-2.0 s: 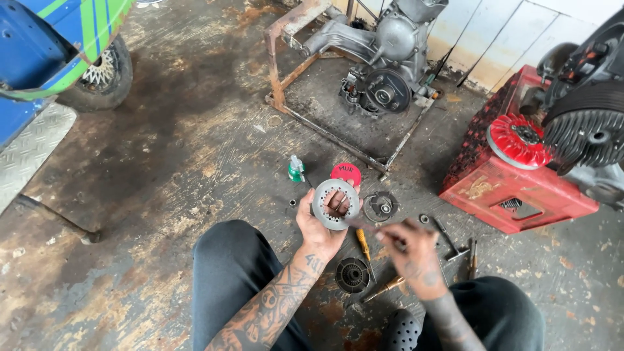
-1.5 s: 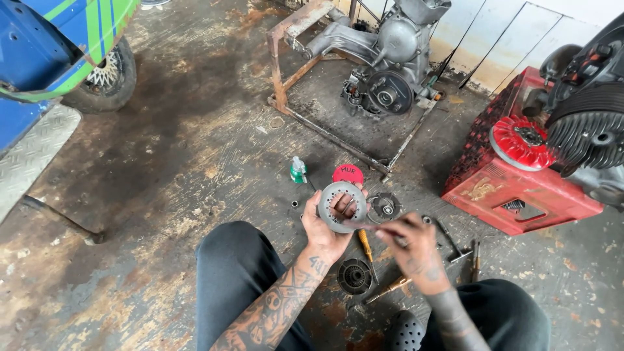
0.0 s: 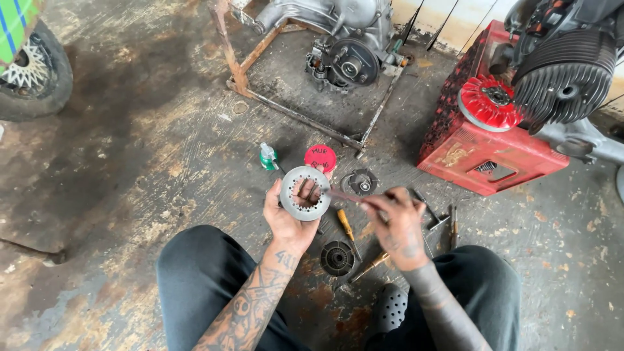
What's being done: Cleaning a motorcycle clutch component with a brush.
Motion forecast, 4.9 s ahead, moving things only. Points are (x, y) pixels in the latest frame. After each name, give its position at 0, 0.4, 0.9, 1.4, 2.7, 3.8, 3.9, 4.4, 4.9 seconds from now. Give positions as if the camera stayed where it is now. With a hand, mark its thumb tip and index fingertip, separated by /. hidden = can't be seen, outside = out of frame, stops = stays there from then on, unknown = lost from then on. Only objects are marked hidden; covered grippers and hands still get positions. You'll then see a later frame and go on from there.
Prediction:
silver toothed clutch plate: (305, 193) (306, 191) (311, 194) (320, 197) (335, 98) (359, 152) (367, 151) (353, 147) (362, 150)
red toothbrush: (363, 200) (365, 202) (341, 227) (352, 213) (530, 127) (409, 161) (423, 148) (407, 175) (441, 146)
left hand: (275, 173)/(299, 177) (276, 172)/(298, 179) (283, 168)/(308, 174) (293, 175)/(316, 177) (301, 63)/(360, 55) (325, 116)/(384, 124) (326, 116)/(388, 120) (321, 115)/(370, 108) (322, 109)/(381, 111)
right hand: (357, 210)/(359, 206) (358, 212)/(359, 207) (344, 227)/(344, 222) (349, 216)/(350, 213) (526, 135)/(534, 122) (410, 172)/(414, 156) (421, 164)/(425, 145) (410, 182)/(414, 167) (438, 159)/(441, 145)

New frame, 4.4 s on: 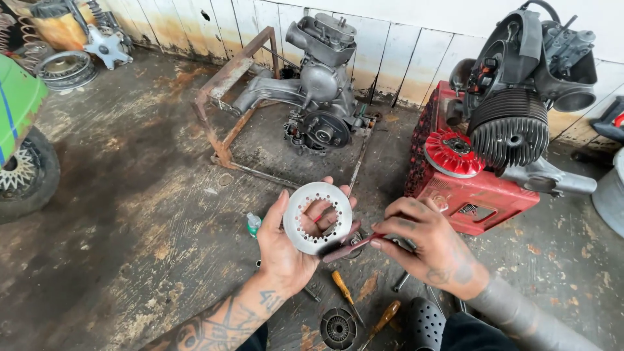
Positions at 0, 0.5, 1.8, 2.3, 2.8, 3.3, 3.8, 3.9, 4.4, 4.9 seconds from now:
silver toothed clutch plate: (318, 217) (326, 220) (329, 229) (329, 232) (331, 236) (333, 242) (339, 250) (339, 252) (343, 254) (343, 247)
red toothbrush: (373, 237) (399, 206) (395, 218) (406, 202) (402, 205) (396, 207) (388, 213) (382, 221) (387, 215) (379, 214)
left hand: (284, 192)/(329, 179) (283, 188)/(338, 181) (286, 193)/(350, 195) (288, 194)/(350, 201) (290, 196)/(352, 203) (293, 198)/(354, 208) (305, 204)/(362, 223) (306, 204)/(363, 220) (311, 205)/(363, 226) (311, 204)/(368, 223)
right hand: (377, 243)/(378, 228) (398, 218)/(398, 205) (402, 223)/(404, 209) (402, 214)/(405, 200) (397, 217)/(402, 203) (392, 218)/(396, 205) (385, 224)/(388, 211) (385, 226)/(388, 212) (388, 225)/(389, 211) (376, 225)/(382, 214)

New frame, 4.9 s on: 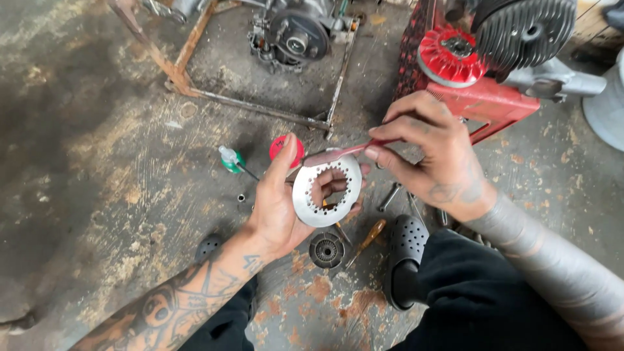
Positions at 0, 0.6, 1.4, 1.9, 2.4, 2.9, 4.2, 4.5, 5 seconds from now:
silver toothed clutch plate: (327, 187) (327, 183) (321, 181) (319, 178) (303, 161) (291, 155) (288, 153) (303, 166) (301, 164)
red toothbrush: (369, 145) (359, 160) (350, 180) (355, 185) (362, 180) (365, 172) (376, 160) (371, 166) (384, 151)
left hand: (284, 139)/(356, 156) (279, 134)/(351, 148) (276, 135)/(344, 146) (273, 130)/(343, 140) (258, 133)/(321, 116) (241, 129)/(305, 108) (234, 130)/(300, 105) (254, 138)/(317, 120) (250, 135)/(316, 119)
right hand: (365, 159)/(373, 145) (366, 165)/(366, 150) (355, 180)/(360, 166) (357, 190)/(360, 174) (366, 185)/(369, 171) (370, 174)/(376, 162) (380, 163)/(386, 149) (378, 167)/(385, 156) (389, 155)/(393, 142)

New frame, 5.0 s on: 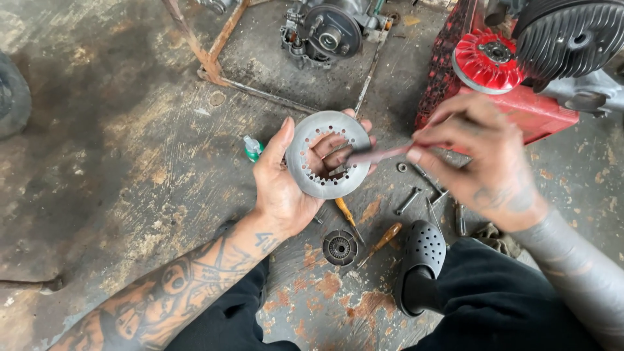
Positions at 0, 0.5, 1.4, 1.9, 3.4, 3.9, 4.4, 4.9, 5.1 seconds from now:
silver toothed clutch plate: (329, 154) (328, 155) (329, 155) (328, 156) (330, 167) (341, 183) (349, 189) stops
red toothbrush: (411, 148) (420, 131) (418, 135) (407, 145) (408, 143) (403, 145) (393, 152) (394, 147) (380, 171)
left hand: (283, 121)/(348, 112) (283, 122)/(350, 115) (286, 120)/(350, 116) (290, 122)/(352, 117) (295, 128)/(357, 132) (313, 140)/(369, 152) (325, 146)/(379, 150) (327, 146)/(381, 155) (327, 144)/(372, 157)
right hand: (416, 153)/(422, 140) (415, 145)/(424, 132) (418, 148)/(425, 133) (408, 154)/(415, 141) (415, 140)/(426, 130) (409, 144)/(417, 133) (399, 156)/(404, 141) (393, 160)/(398, 146) (385, 175)/(386, 160)

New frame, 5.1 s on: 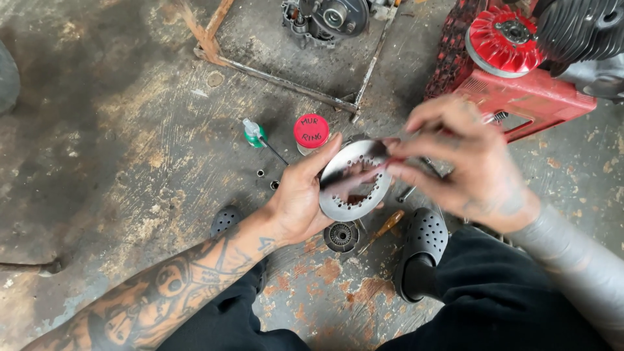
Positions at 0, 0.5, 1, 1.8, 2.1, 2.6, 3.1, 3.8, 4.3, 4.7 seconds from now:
silver toothed clutch plate: (355, 180) (338, 157) (321, 145) (321, 143) (318, 141) (318, 141) (324, 147) (322, 151) (327, 153) (331, 157)
red toothbrush: (390, 163) (380, 177) (383, 172) (373, 176) (383, 166) (390, 168) (409, 149) (398, 162) (419, 140) (416, 141)
left hand: (332, 133)/(381, 147) (306, 117)/(369, 112) (274, 108)/(344, 94) (272, 115)/(339, 91) (268, 109)/(336, 87) (265, 109)/(337, 88) (278, 111)/(347, 97) (282, 114)/(350, 105) (288, 117)/(353, 117) (295, 122)/(358, 117)
right hand: (394, 168)/(396, 151) (389, 181)/(388, 166) (394, 174)/(395, 159) (379, 179)/(385, 166) (391, 171)/(395, 156) (395, 169)/(403, 155) (414, 154)/(420, 138) (410, 164)/(411, 146) (425, 145)/(432, 125) (423, 145)/(431, 125)

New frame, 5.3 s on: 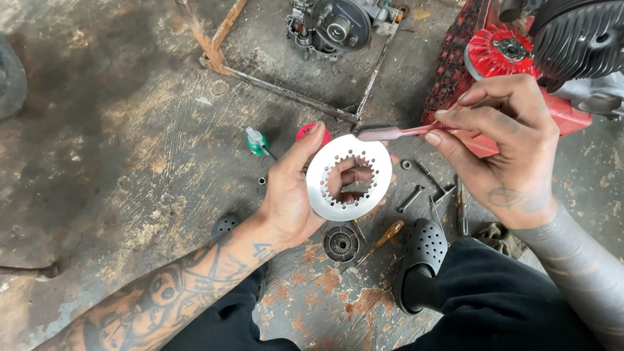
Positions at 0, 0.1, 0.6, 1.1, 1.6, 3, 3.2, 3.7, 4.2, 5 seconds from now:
silver toothed clutch plate: (349, 177) (351, 182) (356, 187) (341, 171) (345, 175) (358, 154) (344, 166) (321, 154) (318, 153) (333, 163)
red toothbrush: (429, 129) (410, 150) (406, 150) (386, 182) (434, 129) (400, 170) (388, 206) (381, 174) (389, 161) (392, 168)
left hand: (316, 129)/(380, 144) (317, 128)/(384, 149) (318, 121)/(384, 162) (312, 122)/(371, 139) (318, 126)/(371, 144) (324, 131)/(347, 137) (300, 125)/(333, 128) (254, 117)/(330, 89) (255, 122)/(329, 95) (283, 121)/(358, 113)
right hand: (425, 140)/(437, 123) (415, 151)/(424, 134) (405, 162)/(410, 144) (392, 190)/(391, 172) (435, 138)/(442, 120) (378, 175)/(401, 176) (368, 201)/(372, 187) (376, 168)/(379, 172) (389, 160)/(393, 157) (387, 165)/(402, 157)

